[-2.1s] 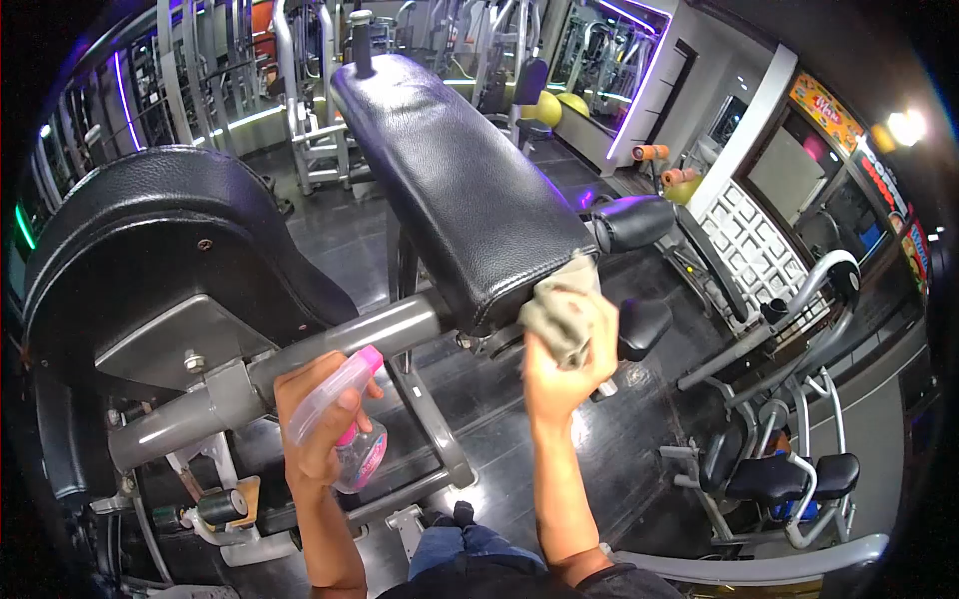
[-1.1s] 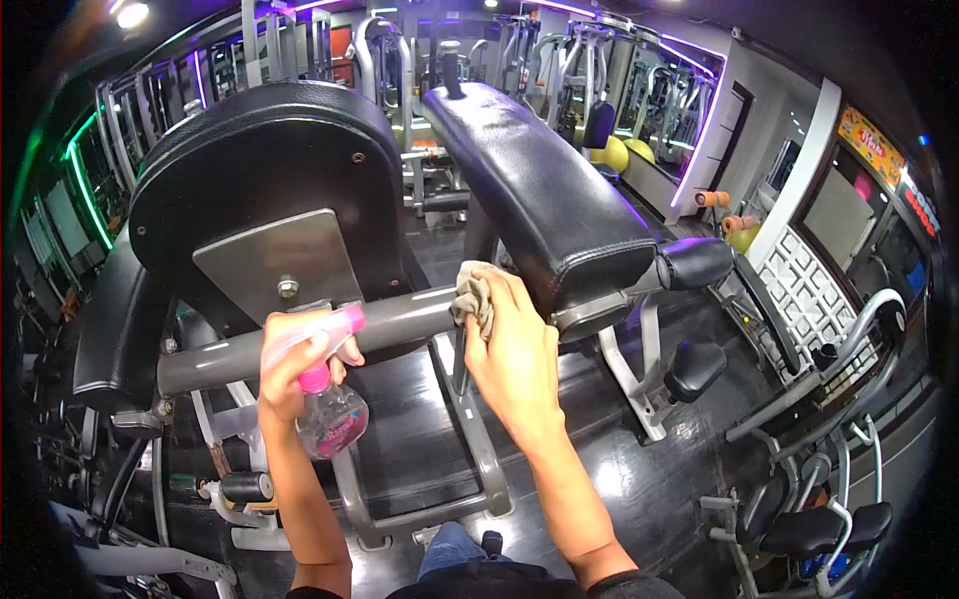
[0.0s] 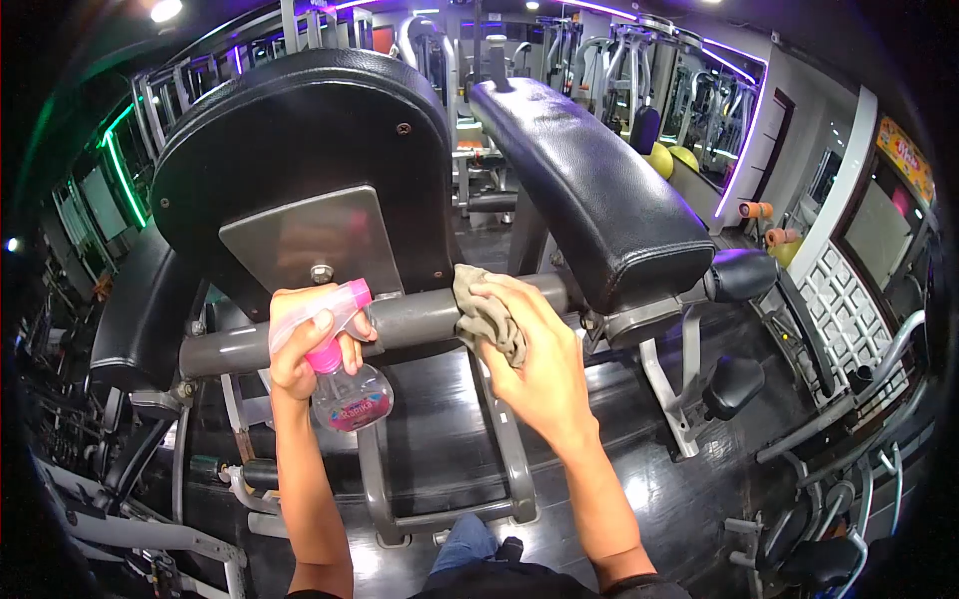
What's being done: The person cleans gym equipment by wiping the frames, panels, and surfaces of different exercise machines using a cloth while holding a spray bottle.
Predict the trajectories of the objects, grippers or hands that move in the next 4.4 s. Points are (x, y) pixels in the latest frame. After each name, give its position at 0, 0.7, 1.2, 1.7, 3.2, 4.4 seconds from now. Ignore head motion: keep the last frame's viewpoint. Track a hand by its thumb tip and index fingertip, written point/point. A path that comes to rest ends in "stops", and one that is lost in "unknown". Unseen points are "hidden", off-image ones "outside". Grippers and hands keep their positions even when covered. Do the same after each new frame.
clear spray bottle with pink nozzle: (334, 365) (333, 368) (333, 370) (326, 373) (271, 388) (259, 388)
olive-grey cleaning cloth: (485, 314) (527, 376) (444, 384) (488, 370) (494, 319) (435, 402)
left hand: (320, 312)/(361, 320) (324, 321)/(362, 323) (321, 315)/(360, 324) (318, 323)/(362, 330) (268, 331)/(314, 335) (248, 334)/(295, 341)
right hand: (491, 334)/(489, 284) (552, 361)/(553, 340) (466, 343)/(455, 331) (521, 331)/(500, 324) (497, 343)/(503, 301) (434, 388)/(441, 360)

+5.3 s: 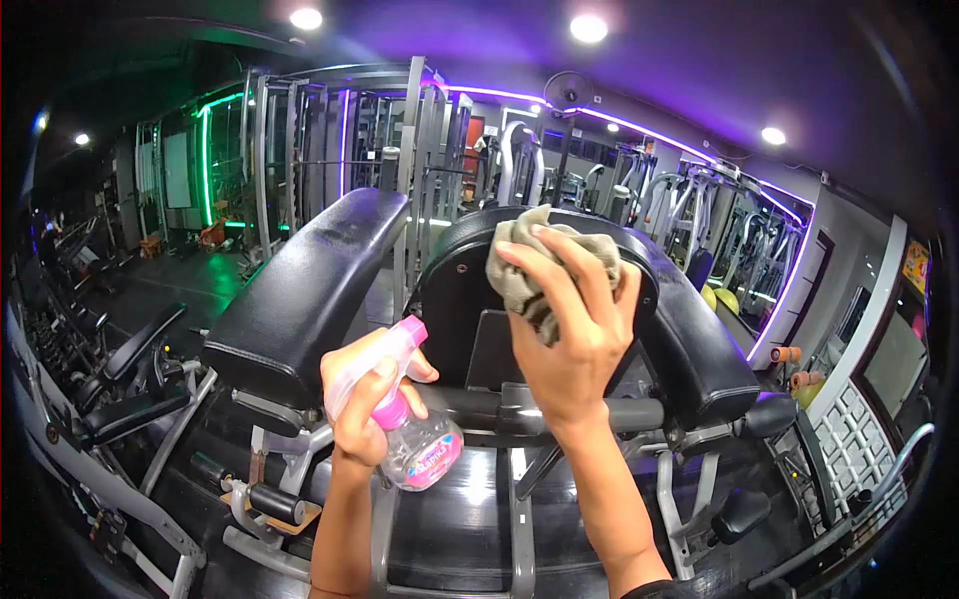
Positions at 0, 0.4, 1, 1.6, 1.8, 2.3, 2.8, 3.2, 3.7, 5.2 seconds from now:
clear spray bottle with pink nozzle: (400, 416) (404, 423) (407, 422) (432, 423) (439, 423) (453, 419) (455, 422) (460, 424) (458, 425) (451, 420)
olive-grey cleaning cloth: (539, 267) (468, 318) (500, 324) (549, 335) (602, 304) (619, 330) (639, 345) (659, 312) (609, 382) (562, 348)
left hand: (381, 360)/(422, 349) (375, 365)/(421, 358) (402, 377)/(437, 371) (422, 375)/(466, 376) (434, 374)/(476, 373) (447, 371)/(491, 376) (449, 379)/(487, 395) (460, 383)/(491, 397) (457, 387)/(489, 392) (426, 374)/(468, 376)
right hand: (527, 293)/(511, 245) (469, 339)/(447, 315) (509, 350)/(476, 308) (548, 358)/(526, 315) (587, 317)/(580, 279) (599, 339)/(601, 301) (610, 337)/(631, 315) (629, 309)/(652, 283) (590, 385)/(598, 358) (559, 364)/(549, 333)

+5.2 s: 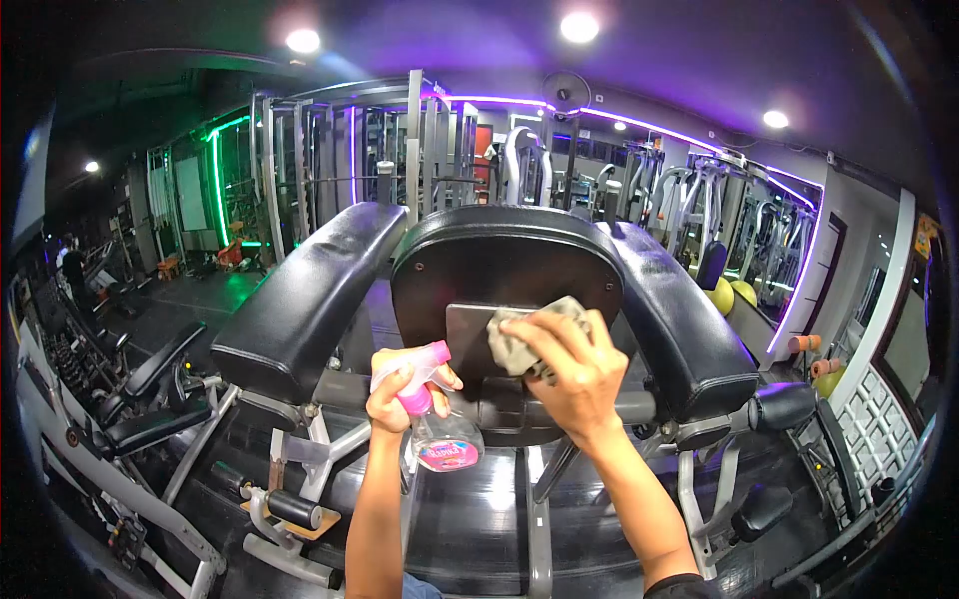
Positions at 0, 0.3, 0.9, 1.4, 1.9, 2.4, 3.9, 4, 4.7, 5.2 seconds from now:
clear spray bottle with pink nozzle: (429, 410) (419, 414) (354, 413) (352, 412) (352, 412) (360, 415) (420, 425) (421, 424) (419, 423) (410, 439)
olive-grey cleaning cloth: (530, 338) (475, 352) (445, 344) (421, 333) (479, 334) (486, 362) (596, 369) (616, 356) (612, 381) (590, 419)
left hand: (401, 367)/(447, 370) (396, 377)/(441, 371) (342, 366)/(382, 376) (345, 372)/(382, 384) (348, 373)/(386, 379) (362, 381)/(394, 383) (428, 392)/(452, 399) (429, 394)/(452, 400) (426, 395)/(449, 400) (456, 393)/(466, 405)
right hand: (532, 355)/(511, 323) (489, 371)/(458, 337) (454, 366)/(422, 331) (434, 348)/(406, 321) (490, 353)/(451, 318) (499, 374)/(468, 356) (599, 382)/(583, 357) (608, 367)/(602, 338) (608, 391)/(608, 369) (581, 424)/(589, 397)

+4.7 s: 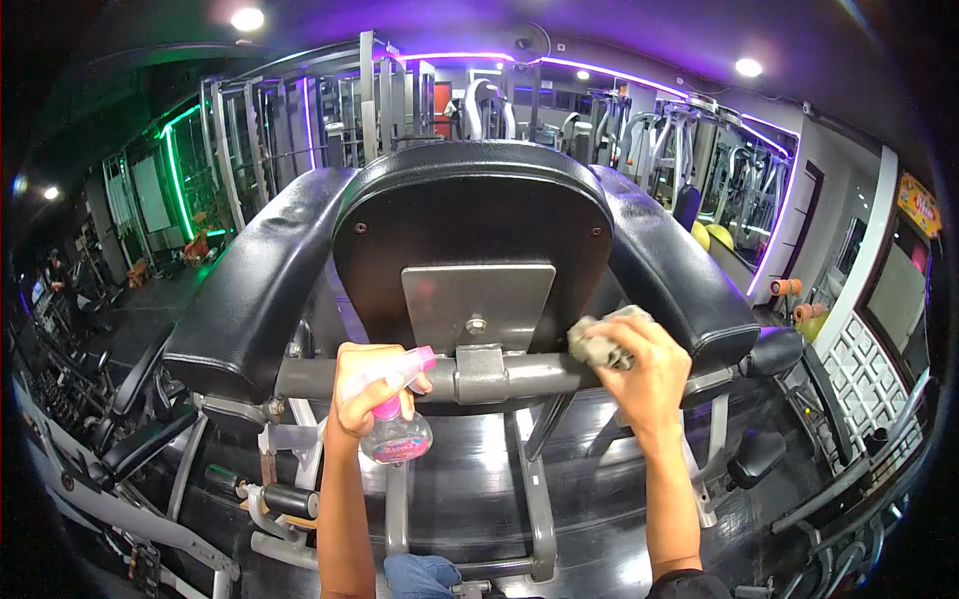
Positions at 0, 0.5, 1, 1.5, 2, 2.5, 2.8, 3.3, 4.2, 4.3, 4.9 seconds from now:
clear spray bottle with pink nozzle: (390, 410) (382, 430) (322, 448) (292, 452) (288, 463) (270, 470) (266, 466) (265, 466) (262, 467) (260, 468) (301, 468)
olive-grey cleaning cloth: (602, 340) (581, 385) (422, 372) (492, 383) (368, 386) (365, 383) (304, 372) (298, 384) (324, 437) (352, 439) (385, 437)
left hand: (391, 379)/(420, 379) (425, 372)/(440, 382) (328, 393)/(358, 400) (290, 411)/(328, 413) (277, 435)/(311, 429) (251, 444)/(286, 440) (249, 439)/(279, 429) (247, 435)/(279, 433) (248, 441)/(279, 436) (250, 442)/(280, 438) (298, 426)/(323, 424)
right hand: (598, 351)/(597, 326) (572, 391)/(579, 361) (433, 387)/(421, 353) (483, 396)/(486, 363) (379, 397)/(364, 366) (370, 401)/(357, 362) (319, 385)/(312, 355) (317, 396)/(302, 374) (327, 395)/(308, 398) (367, 392)/(346, 391) (409, 386)/(386, 384)

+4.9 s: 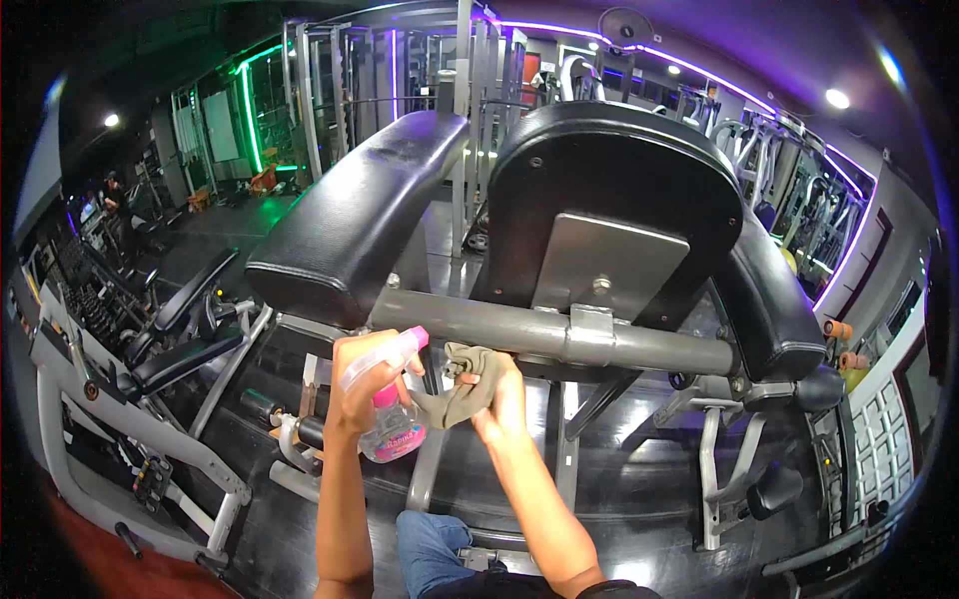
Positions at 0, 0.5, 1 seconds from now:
clear spray bottle with pink nozzle: (387, 401) (456, 382) (476, 430)
olive-grey cleaning cloth: (466, 385) (587, 393) (533, 433)
left hand: (397, 356)/(418, 359) (481, 327)/(493, 334) (495, 396)/(495, 398)
right hand: (501, 337)/(478, 331) (618, 365)/(602, 356) (547, 412)/(541, 394)

